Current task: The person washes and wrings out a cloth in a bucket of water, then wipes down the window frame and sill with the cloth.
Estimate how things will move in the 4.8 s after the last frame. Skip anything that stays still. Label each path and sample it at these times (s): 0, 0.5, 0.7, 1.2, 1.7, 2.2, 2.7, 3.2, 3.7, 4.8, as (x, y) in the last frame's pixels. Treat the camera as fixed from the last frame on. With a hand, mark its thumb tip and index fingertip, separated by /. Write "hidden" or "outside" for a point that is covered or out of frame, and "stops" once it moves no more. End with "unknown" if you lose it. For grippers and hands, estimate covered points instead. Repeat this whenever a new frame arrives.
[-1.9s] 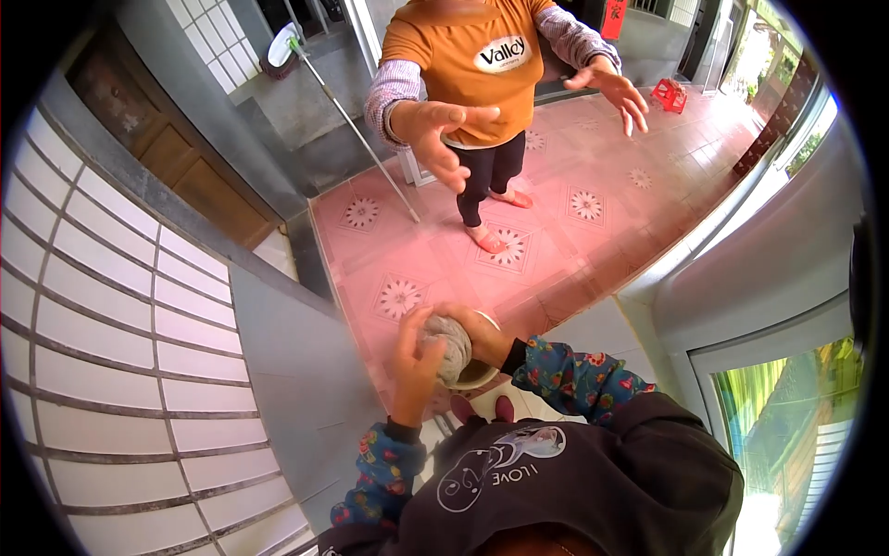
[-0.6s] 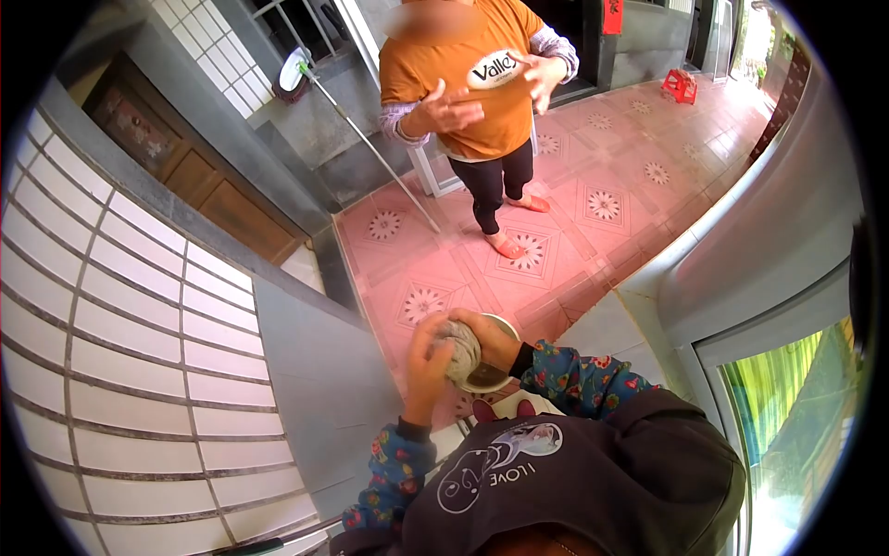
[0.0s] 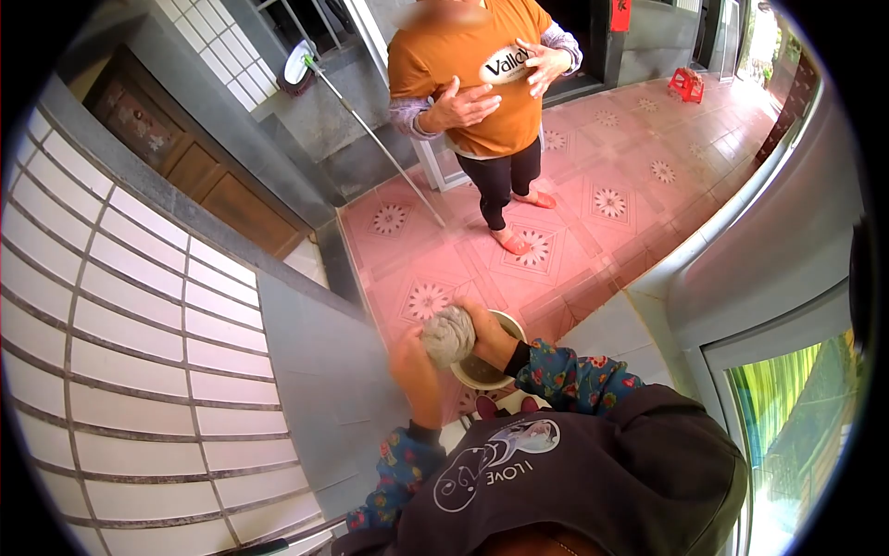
grey cleaning cloth: (449, 336) (443, 332) (446, 333) (445, 335) (442, 328) (445, 329) (445, 317) (465, 344) (475, 340) (476, 338)
left hand: (421, 337)/(420, 329) (441, 324)/(416, 318) (436, 326)/(412, 318) (456, 337)/(417, 315) (449, 329)/(413, 307) (453, 330)/(428, 305) (479, 343)/(475, 339) (499, 356)/(494, 357) (501, 352)/(500, 352) (472, 336)/(460, 326)
right hand: (456, 300)/(444, 308) (451, 336)/(449, 309) (457, 314)/(451, 305) (465, 305)/(453, 305) (460, 323)/(456, 291) (457, 286)/(446, 299) (426, 310)/(426, 328) (446, 346)/(445, 354) (458, 340)/(460, 347) (486, 338)/(482, 319)

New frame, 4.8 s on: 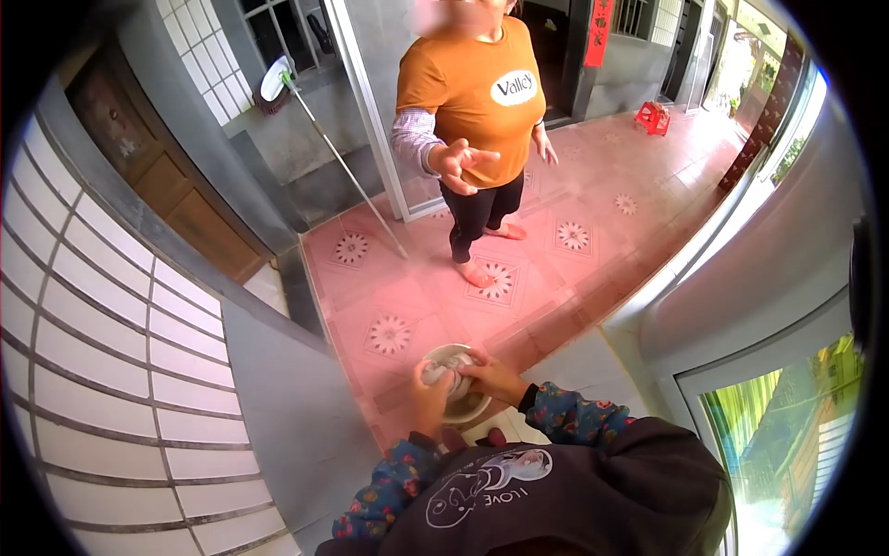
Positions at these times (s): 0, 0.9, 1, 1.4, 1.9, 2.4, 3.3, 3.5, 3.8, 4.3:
grey cleaning cloth: (450, 374) (496, 362) (495, 357) (503, 354) (519, 348) (455, 295) (522, 328) (528, 329) (524, 320) (521, 323)
left hand: (447, 372)/(433, 362) (505, 356)/(481, 333) (505, 354)/(479, 330) (506, 354)/(478, 320) (499, 351)/(489, 324) (449, 287)/(452, 270) (502, 320)/(523, 294) (508, 323)/(529, 294) (503, 315)/(525, 287) (495, 280)/(511, 263)
right hand: (461, 374)/(455, 355) (511, 358)/(507, 327) (512, 355)/(508, 327) (527, 334)/(515, 324) (540, 327)/(530, 324) (468, 281)/(462, 280) (567, 318)/(560, 315) (574, 321)/(568, 317) (566, 311)/(560, 310) (553, 306)/(552, 305)

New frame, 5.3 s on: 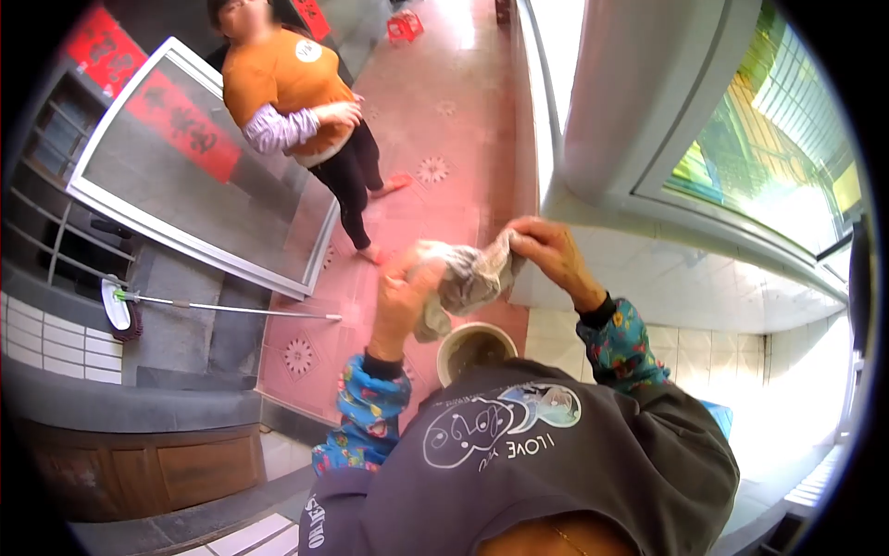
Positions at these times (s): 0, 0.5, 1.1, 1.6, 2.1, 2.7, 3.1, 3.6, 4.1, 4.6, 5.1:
grey cleaning cloth: (467, 278) (454, 266) (444, 293) (436, 292) (565, 239) (658, 222) (587, 218) (689, 240) (571, 216) (605, 225) (765, 262)
left hand: (439, 263)/(446, 252) (362, 290)/(370, 285) (356, 278)/(373, 268) (386, 257)/(417, 241) (538, 261)/(561, 252) (486, 278)/(489, 275) (505, 264)/(508, 261) (458, 290)/(461, 286) (476, 303)/(479, 298) (583, 287)/(584, 284) (647, 280)/(646, 277)
right hand: (514, 239)/(507, 240) (541, 241)/(532, 244) (532, 266)/(529, 266) (474, 319)/(464, 303) (551, 269)/(566, 235) (646, 232)/(652, 216) (590, 242)/(586, 221) (689, 244)/(695, 229) (545, 222)/(544, 208) (603, 248)/(603, 230) (766, 274)/(772, 259)

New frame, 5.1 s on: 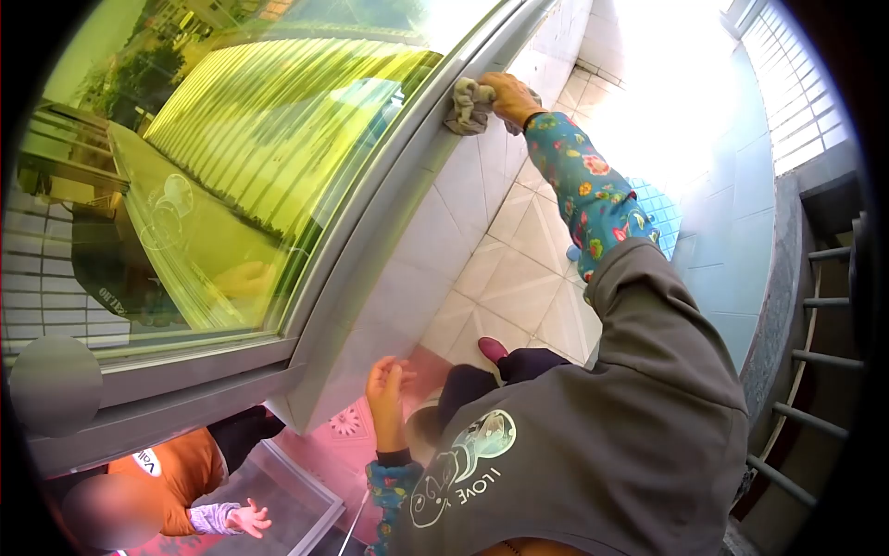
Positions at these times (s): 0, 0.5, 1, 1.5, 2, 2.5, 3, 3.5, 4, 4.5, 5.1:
grey cleaning cloth: (472, 106) (464, 126) (547, 21) outside outside outside outside outside outside (725, 47) outside
left hand: (394, 366)/(394, 358) (453, 208)/(454, 199) (510, 91)/(510, 85) (500, 84)/(486, 89) (492, 129)/(477, 132) (480, 128)/(463, 133) (503, 82)/(487, 92) (554, 109)/(549, 115) (576, 69)/(573, 74) (587, 55)/(583, 60) (597, 79)/(592, 85)
right hand: (489, 112)/(475, 90) (482, 114)/(473, 96) (554, 14)/(549, 6) outside outside outside outside outside outside (732, 48)/(733, 43) outside

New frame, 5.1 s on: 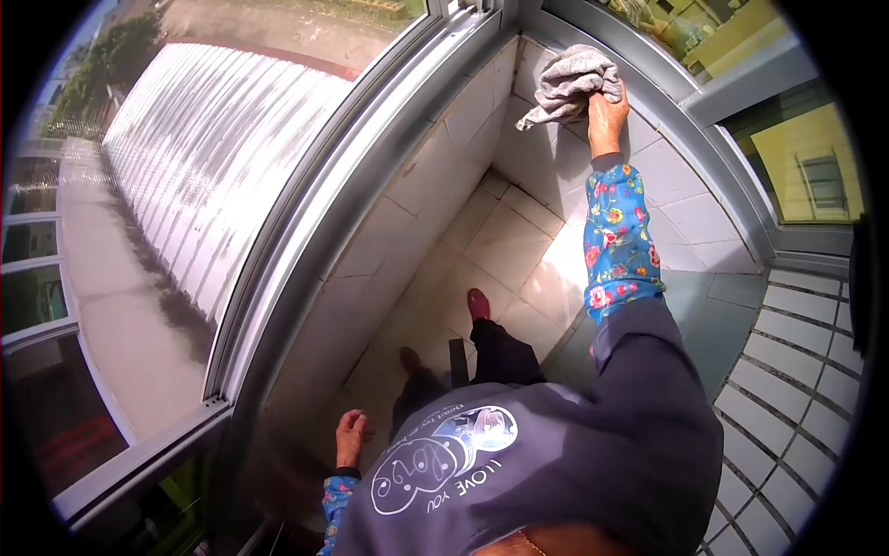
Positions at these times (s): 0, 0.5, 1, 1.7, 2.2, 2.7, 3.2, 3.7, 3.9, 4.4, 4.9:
grey cleaning cloth: (572, 83) (426, 137) (261, 423) (241, 512) (234, 527) (229, 537) (214, 531) (209, 523) stops
left hand: (363, 417)/(362, 413) (379, 453)/(381, 450) (340, 477)/(343, 473) (373, 506)/(378, 501) (332, 541)/(334, 537) (241, 543)/(239, 541) (220, 533)/(216, 529) (217, 526)/(210, 520) (212, 528)/(203, 518) (219, 533)/(213, 525) (211, 524)/(207, 516)
right hand: (592, 87)/(602, 72) (439, 136)/(423, 123) (270, 421)/(252, 420) (234, 509)/(227, 511) (229, 526)/(223, 526) (226, 534)/(221, 534) (219, 534)/(207, 529) (218, 530)/(206, 526) (214, 531)/(201, 526) (213, 529)/(201, 525) (210, 525)/(204, 525)

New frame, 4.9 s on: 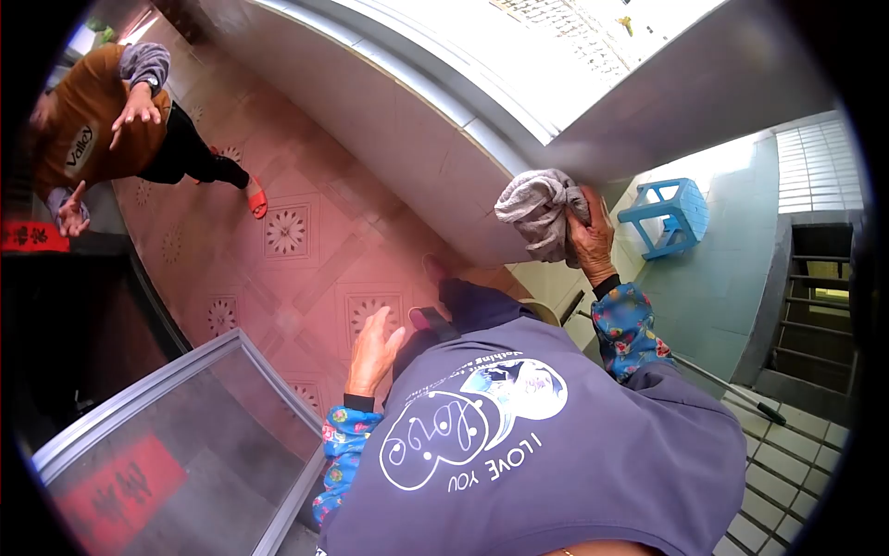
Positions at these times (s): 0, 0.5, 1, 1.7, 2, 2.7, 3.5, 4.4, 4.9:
grey cleaning cloth: (542, 211) (544, 212) (462, 119) (400, 75) (419, 81) (482, 138) (303, 37) (227, 17) (225, 22)
left hand: (403, 329)/(389, 306) (539, 245)/(553, 202) (453, 141)/(447, 102) (353, 55)/(346, 41) (391, 89)/(391, 61) (369, 211)/(374, 190) (300, 65)/(290, 60) (229, 4)/(217, 5) (227, 8)/(217, 8)
right hand: (568, 207)/(582, 184) (569, 238)/(576, 212) (472, 138)/(469, 110) (366, 54)/(371, 36) (413, 88)/(413, 66) (492, 141)/(493, 119) (300, 38)/(296, 24) (315, 6)/(314, 3) (309, 7)/(306, 5)

